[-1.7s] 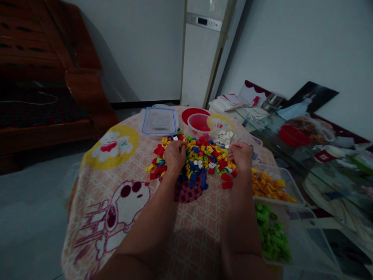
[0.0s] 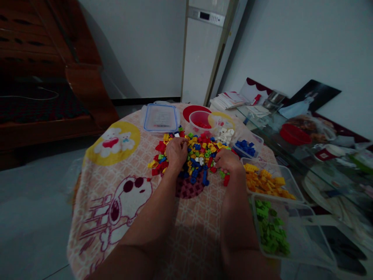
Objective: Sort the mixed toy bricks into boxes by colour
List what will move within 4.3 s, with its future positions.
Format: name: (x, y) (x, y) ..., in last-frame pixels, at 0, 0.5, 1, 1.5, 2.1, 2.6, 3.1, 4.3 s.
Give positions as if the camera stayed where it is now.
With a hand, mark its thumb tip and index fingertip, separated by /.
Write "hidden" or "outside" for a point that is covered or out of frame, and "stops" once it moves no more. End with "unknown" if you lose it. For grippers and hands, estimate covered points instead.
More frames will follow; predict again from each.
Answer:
white toy brick: (214, 160) (214, 157) (205, 145) (207, 146) (232, 140) hidden hidden hidden
left hand: (184, 143)/(187, 142) (190, 141)/(193, 138) (206, 149)/(207, 144) (208, 148)/(207, 149) (205, 149)/(206, 146) stops
right hand: (212, 164)/(215, 161) (214, 157)/(215, 157) (206, 145)/(206, 147) (208, 143)/(208, 149) (225, 138)/(229, 138) (231, 137)/(233, 134) (217, 147)/(217, 143) (222, 145)/(222, 144)

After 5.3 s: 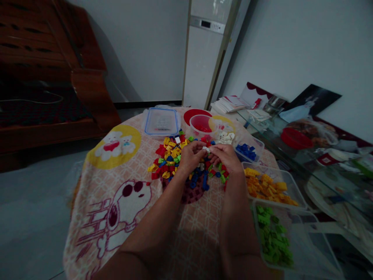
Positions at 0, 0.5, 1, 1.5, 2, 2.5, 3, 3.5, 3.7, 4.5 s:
white toy brick: (206, 149) (211, 149) (226, 144) hidden hidden hidden hidden hidden hidden hidden
small white toy brick: hidden hidden (198, 165) (199, 165) (205, 159) (220, 147) (224, 143) hidden hidden hidden
small white toy brick: (202, 166) (202, 166) (202, 166) (202, 166) (202, 166) (202, 166) (202, 166) (202, 166) (202, 169) (216, 152)
left hand: (207, 151)/(206, 147) (202, 149)/(204, 148) (186, 147)/(188, 144) stops
right hand: (208, 148)/(208, 151) (214, 149)/(214, 149) (227, 143)/(229, 142) (199, 166)/(200, 165) (205, 158)/(205, 160) (222, 146)/(223, 147) (225, 142)/(226, 142) (205, 170)/(200, 169) (204, 171)/(199, 172) (219, 151)/(220, 150)

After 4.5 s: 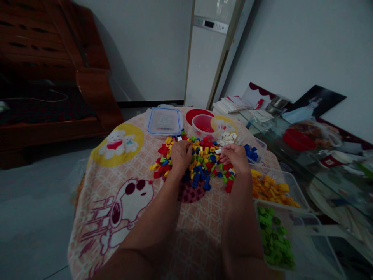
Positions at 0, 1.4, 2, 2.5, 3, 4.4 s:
blue toy brick: hidden hidden (211, 164) (207, 162) (245, 146) hidden
right hand: (221, 151)/(222, 150) (217, 161)/(215, 161) (215, 161)/(215, 163) (206, 167)/(208, 168) (247, 145)/(248, 142) unknown

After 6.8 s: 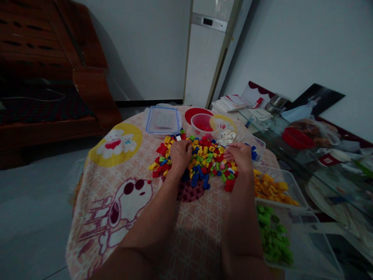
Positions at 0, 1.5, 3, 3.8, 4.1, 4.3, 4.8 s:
blue toy brick: hidden hidden hidden (196, 162) (223, 148) (245, 147) hidden
left hand: (189, 146)/(191, 144) (189, 146)/(191, 144) (188, 144)/(191, 145) (189, 145)/(191, 144) (190, 146)/(191, 144) (190, 146)/(191, 144) (202, 149)/(205, 146)
right hand: (226, 148)/(228, 147) (199, 167)/(200, 170) (201, 162)/(200, 164) (200, 166)/(196, 167) (224, 149)/(221, 149) (247, 147)/(246, 143) (252, 143)/(249, 142)

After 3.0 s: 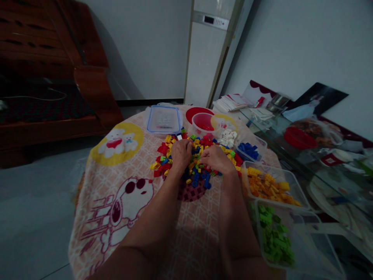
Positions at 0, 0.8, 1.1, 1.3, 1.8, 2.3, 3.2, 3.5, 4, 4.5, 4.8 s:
blue toy brick: hidden (197, 162) (224, 148) (246, 146) hidden hidden hidden hidden hidden hidden hidden
blue toy brick: hidden hidden hidden hidden hidden hidden hidden hidden (222, 156) (242, 146) hidden
left hand: (189, 143)/(192, 144) (190, 145)/(192, 143) (191, 145)/(192, 144) (191, 145)/(192, 143) (203, 148)/(206, 145) (235, 185)/(238, 184) (191, 144)/(195, 142) (184, 142)/(187, 140) (185, 142)/(188, 140) (185, 142)/(189, 140) (180, 139)/(183, 137)
right hand: (202, 161)/(201, 164) (201, 165)/(197, 167) (225, 148)/(222, 148) (248, 147)/(247, 143) (253, 142)/(250, 141) (257, 140)/(253, 140) (221, 164)/(222, 166) (217, 170)/(218, 172) (225, 160)/(221, 157) (243, 147)/(244, 142) (214, 160)/(213, 161)

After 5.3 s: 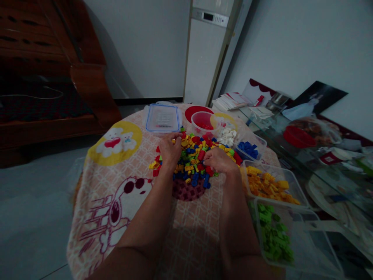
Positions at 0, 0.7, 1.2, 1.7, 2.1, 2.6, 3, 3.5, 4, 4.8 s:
red toy brick: hidden (201, 155) (201, 153) (202, 150) (201, 124) hidden hidden hidden hidden hidden
red toy brick: hidden hidden hidden hidden hidden (193, 137) (193, 134) (201, 124) hidden hidden
left hand: (179, 138)/(182, 135) (192, 141)/(195, 138) (204, 158)/(203, 151) (203, 155)/(204, 148) (201, 128)/(201, 121) (194, 140)/(195, 136) (196, 135)/(197, 133) (199, 131)/(201, 120) (195, 135)/(199, 132) (199, 142)/(201, 140)
right hand: (205, 164)/(206, 166) (236, 145)/(235, 142) (219, 155)/(217, 149) (218, 155)/(214, 149) stops

